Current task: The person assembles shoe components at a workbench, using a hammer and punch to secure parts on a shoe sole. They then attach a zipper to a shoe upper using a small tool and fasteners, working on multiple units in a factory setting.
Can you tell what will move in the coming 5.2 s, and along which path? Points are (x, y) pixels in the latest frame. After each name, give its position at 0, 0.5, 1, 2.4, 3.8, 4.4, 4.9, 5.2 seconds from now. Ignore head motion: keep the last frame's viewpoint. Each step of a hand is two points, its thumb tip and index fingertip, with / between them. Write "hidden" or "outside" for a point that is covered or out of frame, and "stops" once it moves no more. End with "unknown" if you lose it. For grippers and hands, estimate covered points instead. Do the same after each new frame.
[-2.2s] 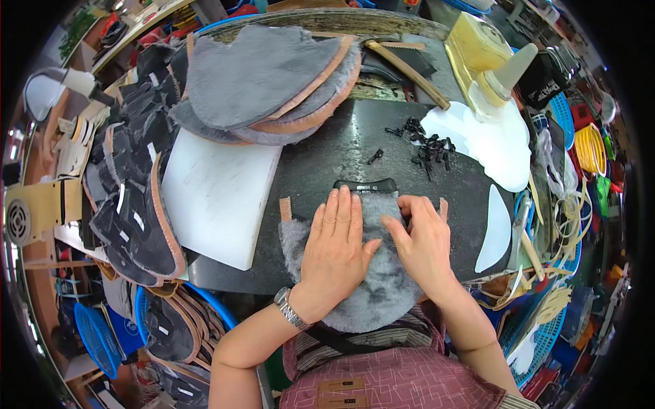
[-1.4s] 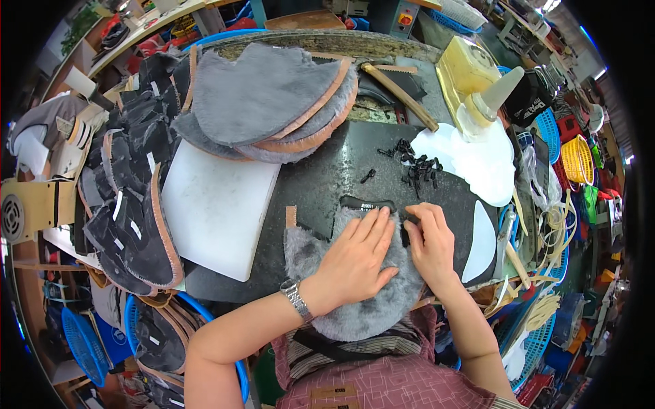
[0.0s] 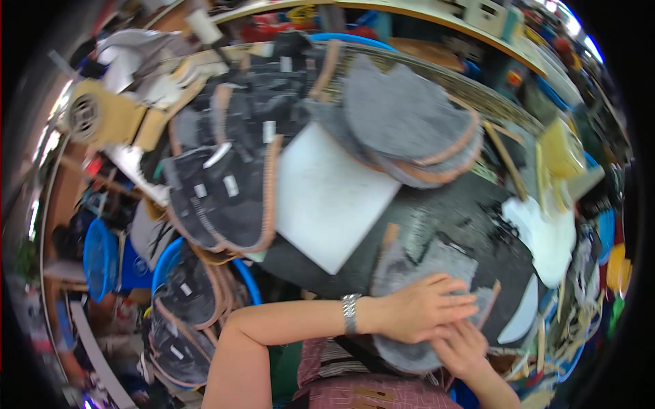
fur-lined black shoe upper: (430, 302) (400, 106) (405, 115) stops
fur-lined black shoe upper: (235, 194) (237, 194) (353, 303) (420, 269) (429, 306) (440, 286) (423, 336) (416, 322)
white crescent toe stiffener: (523, 315) (523, 315) (523, 315) (409, 311) (414, 347) (414, 347) hidden hidden
left hand: (442, 330)/(470, 301) (212, 174)/(201, 162) (320, 195)/(321, 155) (389, 286)/(411, 269) (419, 324)/(440, 309) (423, 285)/(422, 240) (415, 267)/(423, 253) (414, 263)/(427, 253)
right hand: (437, 343)/(433, 337) (444, 176)/(437, 133) (534, 310)/(544, 299) (443, 310)/(449, 310) (463, 304)/(464, 289) (450, 272)/(450, 246) (446, 282)/(447, 264) (456, 284)/(454, 263)

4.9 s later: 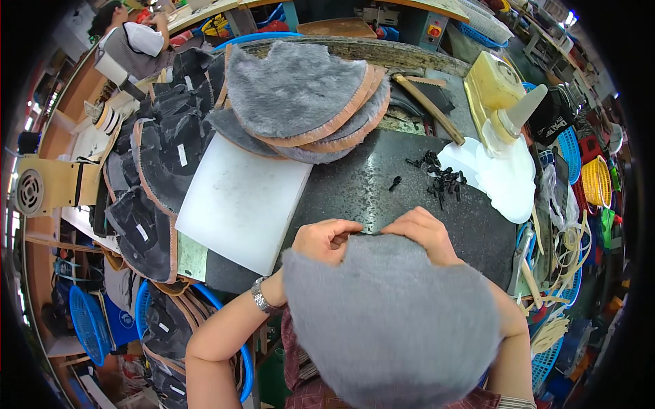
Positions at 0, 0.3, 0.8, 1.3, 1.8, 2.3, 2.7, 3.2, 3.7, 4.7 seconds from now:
fur-lined black shoe upper: (389, 312) (375, 299) (375, 301) (374, 292) (376, 295) (376, 276) (377, 271) (381, 268) (305, 87) hidden
white cutting board: (244, 202) (244, 202) (244, 202) (244, 202) (244, 202) (244, 202) (244, 202) (244, 202) (273, 208) (298, 202)
stack of fur-lined shoe uppers: (305, 125) (305, 125) (305, 125) (305, 125) (305, 125) (305, 125) (305, 125) (305, 125) (294, 119) (172, 68)
left hand: (356, 245)/(360, 228) (352, 241)/(363, 227) (348, 258)/(358, 241) (346, 260)/(357, 242) (351, 265)/(371, 250) (360, 223)/(379, 207) (393, 261)/(388, 216) (363, 242)/(370, 216) (251, 186)/(226, 168) (218, 102)/(172, 56)
right hand: (394, 251)/(388, 232) (407, 249)/(396, 230) (400, 267)/(395, 249) (402, 269)/(396, 251) (417, 281)/(402, 251) (426, 293)/(404, 276) (433, 291)/(405, 272) (396, 318)/(379, 308) (316, 143)/(308, 112) (230, 103)/(223, 106)

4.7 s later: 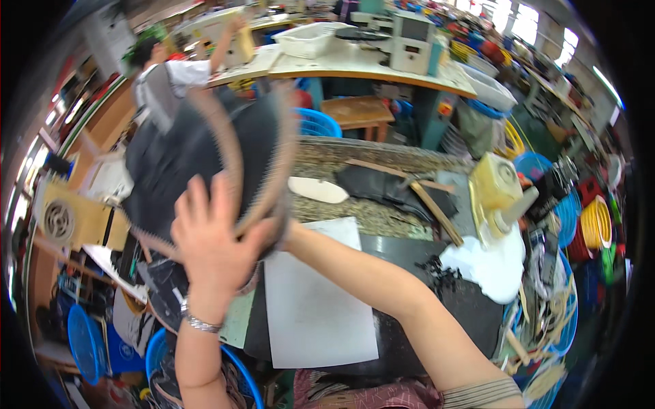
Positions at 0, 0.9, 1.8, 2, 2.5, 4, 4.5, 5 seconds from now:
white cutting board: (319, 302) (319, 302) (324, 267) (320, 282) (313, 288) stops
wooden-handled hammer: (434, 209) (434, 209) (415, 191) (414, 191) (435, 173) (423, 259) (357, 281) (360, 283)
small metal punch: hidden hidden hidden hidden hidden (295, 290) (287, 282) (287, 274)
stack of fur-lined shoe uppers: (210, 169) (209, 250) stops
black leather shoe upper with tan trim: hidden (169, 236) (316, 328) stops
left hand: (261, 224)/(220, 176) (151, 278)/(149, 265) (329, 236)/(314, 231) (350, 273)/(342, 251) (293, 211)/(293, 207) (299, 293)/(291, 290) (295, 284)/(293, 286) (291, 272)/(293, 278)
right hand: (260, 205)/(252, 204) (494, 265)/(494, 259) (422, 208)/(425, 194) (422, 209)/(425, 194) (428, 188)/(426, 186) (365, 280)/(369, 277) (360, 297)/(361, 284) (362, 299)/(361, 293)

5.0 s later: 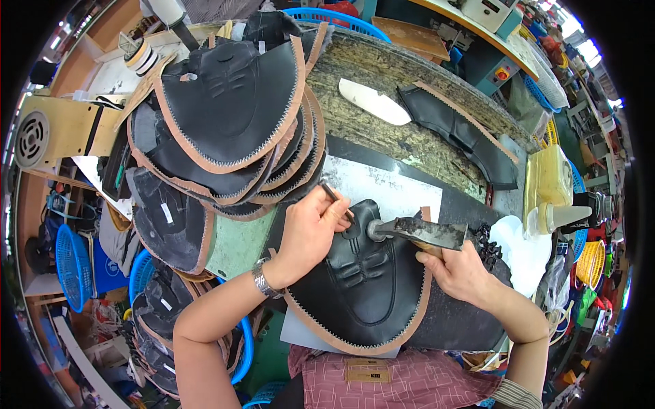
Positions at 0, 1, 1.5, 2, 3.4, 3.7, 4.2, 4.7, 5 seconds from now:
wooden-handled hammer: (426, 237) (442, 246) (447, 156) (468, 125) (438, 239) (475, 273) (478, 252) (441, 250) (451, 254)
small metal punch: (336, 199) (361, 221) (223, 71) (353, 231) (349, 209) (369, 238) (367, 207) (366, 209) (383, 216)
black leather shoe upper with tan trim: (360, 278) (369, 283) (393, 192) (441, 132) stops
black leather shoe upper with tan trim: (230, 100) (230, 100) (240, 102) (372, 300) (371, 287) (365, 287) (375, 287) stops
left hand: (344, 199)/(342, 207) (361, 225)/(351, 220) (225, 52)/(218, 63) (351, 225)/(331, 228) (360, 210)/(357, 214) (374, 236)/(371, 230) (377, 216)/(371, 212) (377, 215)/(370, 215) (382, 222)/(372, 221)
right hand: (421, 257)/(419, 247) (438, 263)/(437, 250) (454, 175)/(457, 164) (458, 151)/(460, 143) (434, 255)/(432, 246) (448, 278)/(445, 260) (457, 269)/(453, 263) (438, 270)/(436, 261) (445, 270)/(451, 260)

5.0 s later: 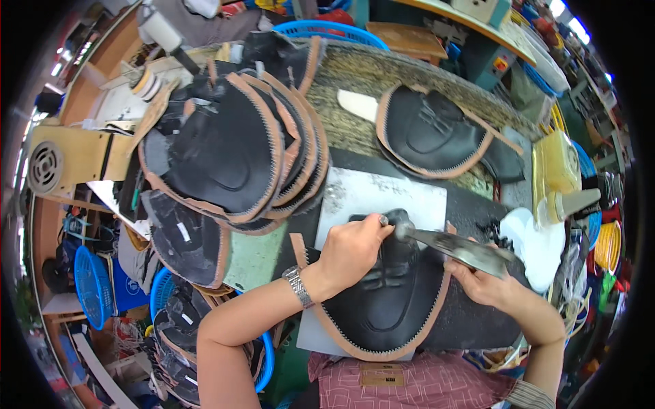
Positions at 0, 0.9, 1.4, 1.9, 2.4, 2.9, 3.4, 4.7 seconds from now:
wooden-handled hammer: (455, 252) (456, 114) (467, 153) (481, 218) (434, 256) (449, 268) (513, 295) (444, 262)
small metal punch: (384, 221) hidden hidden (340, 235) (346, 238) (360, 235) (365, 262) (359, 232)
black leather shoe upper with tan trim: (381, 291) (416, 134) (422, 149) stops
black leather shoe upper with tan trim: (220, 148) (222, 157) (220, 159) (380, 310) (379, 305) (384, 307) (371, 306) (382, 306)
left hand: (384, 227)/(374, 227) (177, 141)/(170, 152) (165, 154)/(160, 160) (347, 240)/(343, 243) (355, 238)/(353, 241) (365, 245)/(359, 242) (368, 261)/(363, 255) (368, 233)/(366, 239)
right hand: (451, 268)/(457, 258) (456, 131)/(462, 116) (473, 172)/(478, 152) (470, 245)/(468, 223) (430, 277)/(432, 256) (439, 293)/(437, 282) (441, 296)/(444, 287) (438, 281)/(436, 270)

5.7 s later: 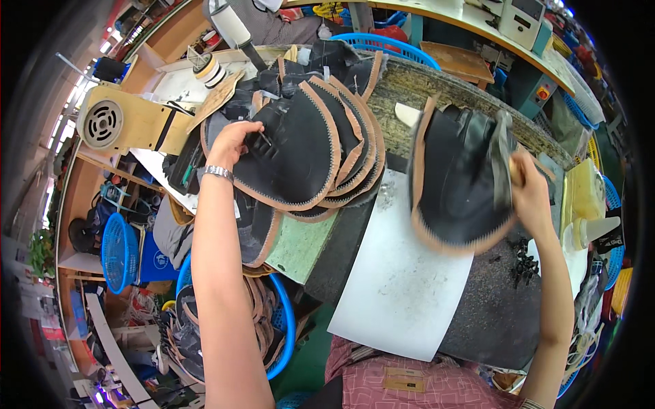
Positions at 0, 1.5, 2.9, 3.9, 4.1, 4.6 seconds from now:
wooden-handled hammer: (509, 162) (527, 287) (485, 274) (469, 264) (514, 129) (534, 152)
small metal punch: (264, 138) (418, 249) (420, 226) (280, 131) (284, 136) hidden
black leather shoe upper with tan trim: (463, 179) (479, 161) (479, 161) (479, 161) hidden hidden
black leather shoe upper with tan trim: (285, 148) (405, 297) (412, 297) (421, 286) (469, 151) (474, 154)
black leather shoe upper with tan trim: hidden (310, 143) (310, 143) (313, 136) (312, 136) (421, 280)
left hand: (257, 120)/(256, 130) (417, 250)/(417, 243) (426, 235)/(422, 234) (273, 114)/(274, 126) (280, 122)/(275, 130) (404, 215)/(398, 216)
right hand: (502, 183)/(507, 165) (486, 287)/(482, 277) (472, 290)/(472, 279) (472, 269)/(479, 247) (507, 152)/(521, 148) (522, 168)/(523, 164)

